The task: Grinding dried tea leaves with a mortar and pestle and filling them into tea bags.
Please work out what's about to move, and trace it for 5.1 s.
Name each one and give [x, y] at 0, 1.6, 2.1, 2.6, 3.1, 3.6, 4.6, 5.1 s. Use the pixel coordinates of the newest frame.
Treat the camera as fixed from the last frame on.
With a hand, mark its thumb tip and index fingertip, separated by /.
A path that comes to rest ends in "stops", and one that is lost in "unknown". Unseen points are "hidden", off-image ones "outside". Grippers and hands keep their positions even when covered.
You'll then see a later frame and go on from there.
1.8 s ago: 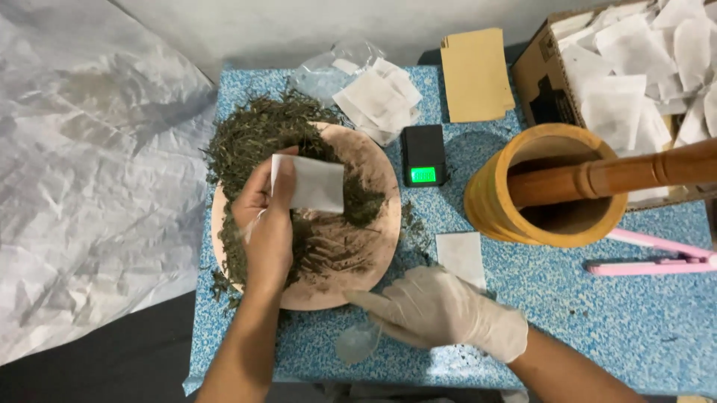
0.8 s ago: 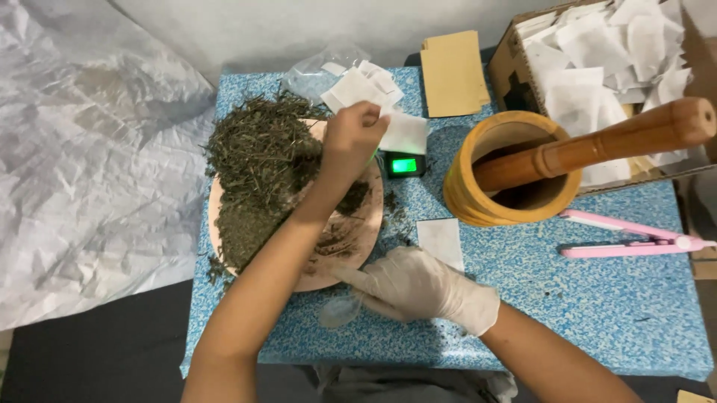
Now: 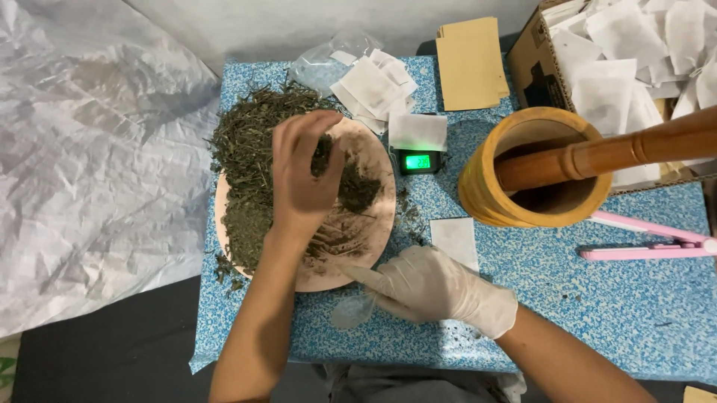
white drawstring tea bag: [418, 131] [549, 57] [631, 51] [648, 46] stops
white drawstring tea bag: [454, 243] [454, 243] hidden hidden hidden hidden [462, 240] [402, 223]
clear plastic spoon: [354, 311] hidden hidden hidden [386, 202] [395, 205] [416, 224] [428, 234]
left hand: [339, 140]/[343, 115] [557, 34]/[555, 23] [666, 11]/outside [564, 29]/outside [379, 130]/[384, 108] [370, 140]/[375, 126] [442, 236]/[447, 226] [397, 215]/[407, 209]
right hand: [370, 288]/[353, 270] [361, 305]/[343, 275] unknown

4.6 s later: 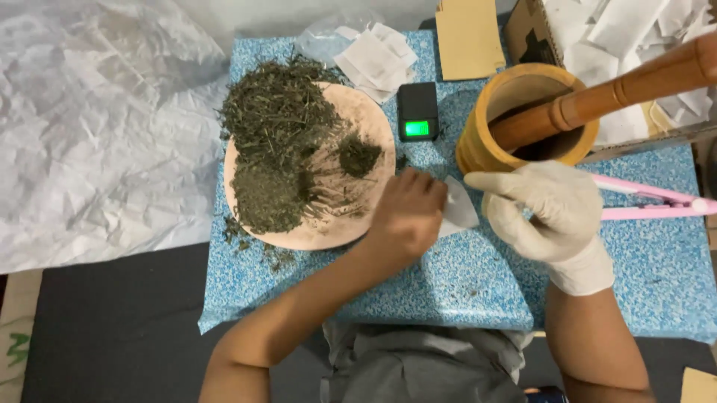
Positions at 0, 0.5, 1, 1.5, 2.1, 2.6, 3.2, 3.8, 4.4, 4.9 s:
white drawstring tea bag: [456, 208] [404, 192] [424, 179] [411, 179] [410, 197] [403, 204] [398, 198] [330, 148] [355, 166] [356, 156]
clear plastic spoon: [411, 186] [421, 194] [456, 147] [423, 209] [406, 222] [396, 241] [394, 241] [385, 156] [361, 149] [366, 151]
left hand: [436, 201]/[441, 194] [393, 176]/[403, 174] [407, 174]/[416, 162] [399, 160]/[395, 159] [421, 209]/[423, 166] [411, 203]/[423, 179] [403, 199]/[414, 169] [335, 149]/[328, 142] [351, 175]/[343, 166] [351, 159]/[348, 153]
right hand: [495, 191]/[472, 178] [412, 192]/[415, 152] [435, 166]/[433, 155] [421, 187]/[421, 169] [416, 204]/[412, 193] [422, 219]/[399, 202] [409, 213]/[393, 193] [399, 165]/[404, 146] [383, 118]/[373, 119] [387, 156]/[383, 145]

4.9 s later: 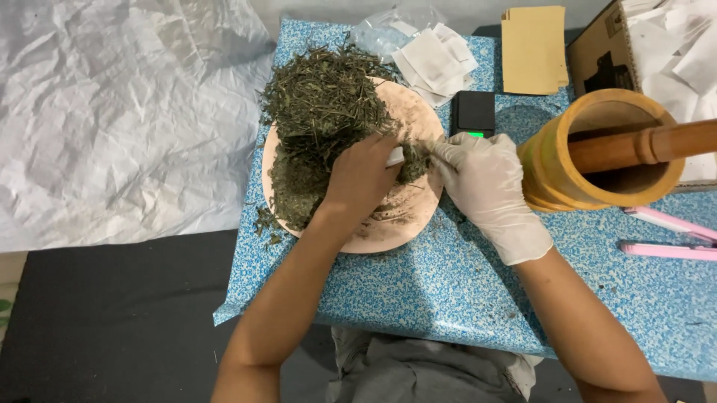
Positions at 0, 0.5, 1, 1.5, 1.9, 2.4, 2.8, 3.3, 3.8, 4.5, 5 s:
white drawstring tea bag: [394, 157] [376, 136] [397, 156] [408, 163] [407, 159] [410, 153] [380, 147] [358, 130] [449, 118] [485, 112] [485, 112]
clear plastic spoon: [414, 154] [413, 156] [420, 156] [422, 158] [425, 157] [430, 155] [450, 148] [393, 205] [381, 219] [391, 219] [391, 214]
left hand: [400, 162]/[395, 154] [391, 130]/[385, 130] [402, 168]/[405, 138] [420, 166]/[418, 152] [430, 164]/[428, 146] [438, 162]/[422, 152] [412, 142]/[404, 138] [363, 104]/[383, 75] [457, 105]/[451, 88] [487, 79]/[492, 59] [416, 110]/[433, 87]
right hand: [436, 163]/[434, 151] [446, 159]/[444, 150] [450, 160]/[454, 146] [425, 154]/[436, 147] [446, 132]/[460, 133] [499, 111]/[515, 139] [481, 143]/[537, 179] [419, 214]/[422, 210] [412, 230]/[413, 223] [419, 226]/[415, 215] [419, 223]/[420, 215]

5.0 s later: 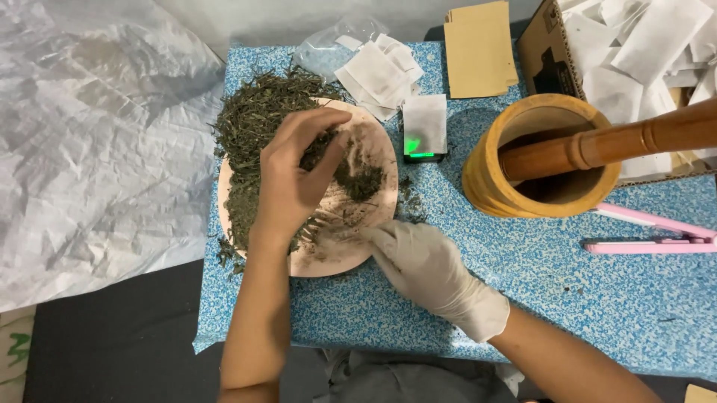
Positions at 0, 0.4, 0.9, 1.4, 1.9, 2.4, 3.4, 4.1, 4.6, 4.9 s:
white drawstring tea bag: [425, 124] [425, 124] [425, 124] [428, 128] [542, 39] outside [699, 13] stops
stack of empty white tea bags: [380, 75] [380, 75] [380, 75] [380, 75] [380, 75] [380, 75] [393, 70] [376, 70] [372, 69] [375, 74]
left hand: [340, 138]/[349, 116] [337, 139]/[347, 125] [406, 119]/[405, 102] [421, 111]/[415, 110] [528, 32]/[524, 30] outside [390, 98]/[386, 78] [363, 63]/[370, 35] [382, 95]/[367, 98] [361, 109]/[366, 104]
right hand: [368, 244]/[370, 236] [372, 231]/[380, 231] [371, 237]/[374, 229] [374, 237]/[368, 224] [371, 240]/[366, 226] [375, 248]/[385, 255] [369, 236]/[376, 228] [373, 239]/[372, 231] [367, 239]/[375, 238] [370, 240]/[376, 237]

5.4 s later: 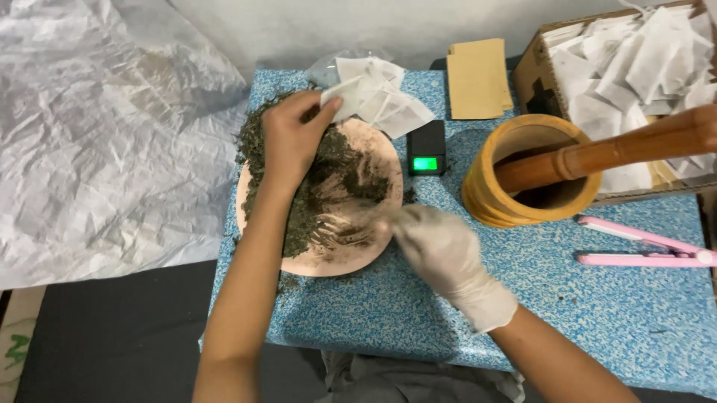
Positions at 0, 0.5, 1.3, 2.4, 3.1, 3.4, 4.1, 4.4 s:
white drawstring tea bag: [346, 97] [320, 160] [310, 186] [332, 195] [353, 196] [352, 191] [353, 200] [332, 170]
clear plastic spoon: [361, 214] [373, 167] [366, 192] [390, 165] [373, 195] [377, 193] [374, 201] [365, 199]
left hand: [336, 97]/[341, 98] [322, 158]/[315, 164] [314, 187]/[307, 190] [334, 194]/[329, 199] [353, 189]/[348, 202] [354, 185]/[353, 193] [352, 193]/[353, 203] [339, 161]/[344, 160]
right hand: [388, 228]/[392, 225] [408, 168]/[401, 162] [403, 205]/[389, 198] [422, 182]/[415, 175] [395, 209]/[391, 202] stops

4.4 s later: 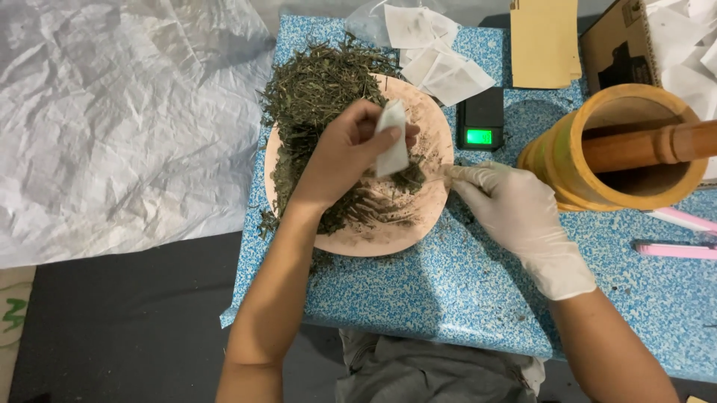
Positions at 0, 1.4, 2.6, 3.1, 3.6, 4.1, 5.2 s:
white drawstring tea bag: [391, 139] [439, 148] [425, 172] [417, 161] [383, 132] [378, 132] [421, 119]
clear plastic spoon: [414, 174] [483, 161] hidden hidden [454, 137] [456, 139] [383, 274]
left hand: [404, 128]/[403, 127] [433, 150]/[435, 136] [448, 175]/[440, 162] [445, 164]/[423, 157] [404, 125]/[397, 127] [395, 123]/[394, 123] [428, 110]/[445, 118]
right hand: [452, 180]/[447, 172] [545, 168]/[543, 148] [472, 165]/[496, 169] [499, 145]/[510, 148] [458, 174]/[483, 137] [459, 171]/[499, 134] [413, 262]/[402, 224]

